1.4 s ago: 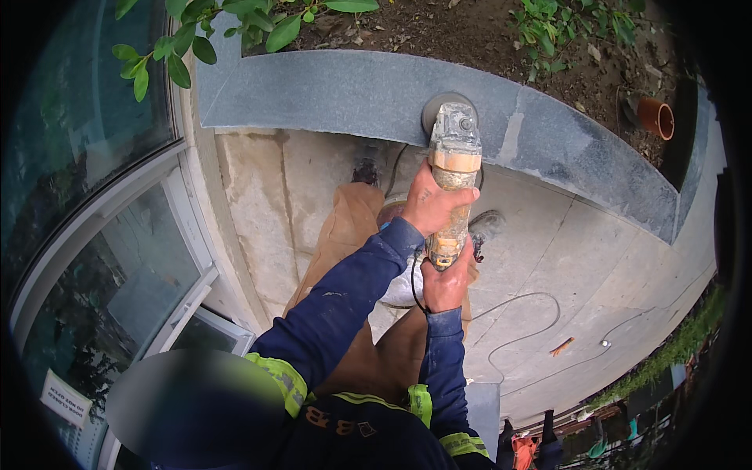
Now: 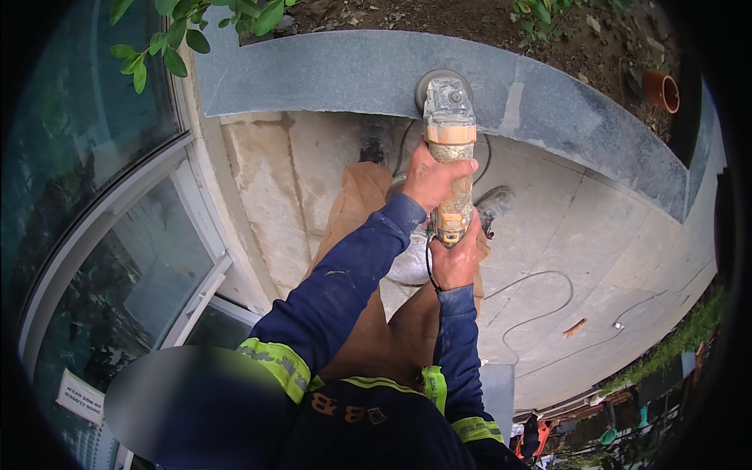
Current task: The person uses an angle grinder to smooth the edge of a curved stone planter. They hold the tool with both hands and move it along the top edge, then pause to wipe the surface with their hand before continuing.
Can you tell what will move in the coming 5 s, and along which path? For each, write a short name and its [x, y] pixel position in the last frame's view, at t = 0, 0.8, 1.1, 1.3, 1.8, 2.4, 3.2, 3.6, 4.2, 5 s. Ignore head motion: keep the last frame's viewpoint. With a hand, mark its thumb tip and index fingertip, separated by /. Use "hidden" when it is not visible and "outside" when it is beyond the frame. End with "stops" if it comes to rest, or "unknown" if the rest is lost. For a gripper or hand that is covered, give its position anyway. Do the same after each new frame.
orange angle grinder: [450, 159] [454, 159] [464, 149] [450, 157] [450, 160] [466, 159] [466, 154] [466, 156] [351, 288] [192, 458]
left hand: [475, 162]/[464, 137] [478, 163]/[469, 141] [486, 158]/[475, 136] [474, 164]/[465, 141] [475, 166]/[467, 147] [487, 168]/[475, 145] [487, 162]/[476, 139] [488, 163]/[478, 140] [343, 314]/[363, 254] [154, 463]/[142, 423]
right hand: [438, 236]/[474, 204] [443, 236]/[478, 203] [446, 230]/[482, 198] [441, 237]/[475, 204] [442, 238]/[476, 205] [448, 238]/[484, 206] [447, 232]/[483, 201] [448, 234]/[484, 202] [383, 345]/[414, 322] [322, 463]/[340, 460]

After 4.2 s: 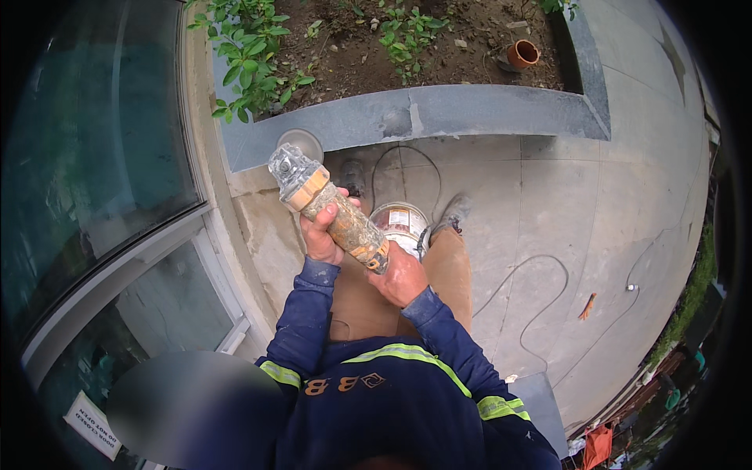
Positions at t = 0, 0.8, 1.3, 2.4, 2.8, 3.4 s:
orange angle grinder: [333, 213] [220, 321] [223, 293] [250, 279] [237, 286] [242, 290]
left hand: [326, 205]/[334, 189] [181, 332]/[192, 282] [176, 306]/[184, 271] [212, 274]/[224, 251] [198, 285]/[206, 251] [203, 299]/[205, 260]
right hand: [367, 269]/[382, 246] [327, 326]/[331, 273] [464, 169]/[485, 147] [482, 134]/[499, 125] [531, 275]/[532, 278] [515, 259]/[519, 251]

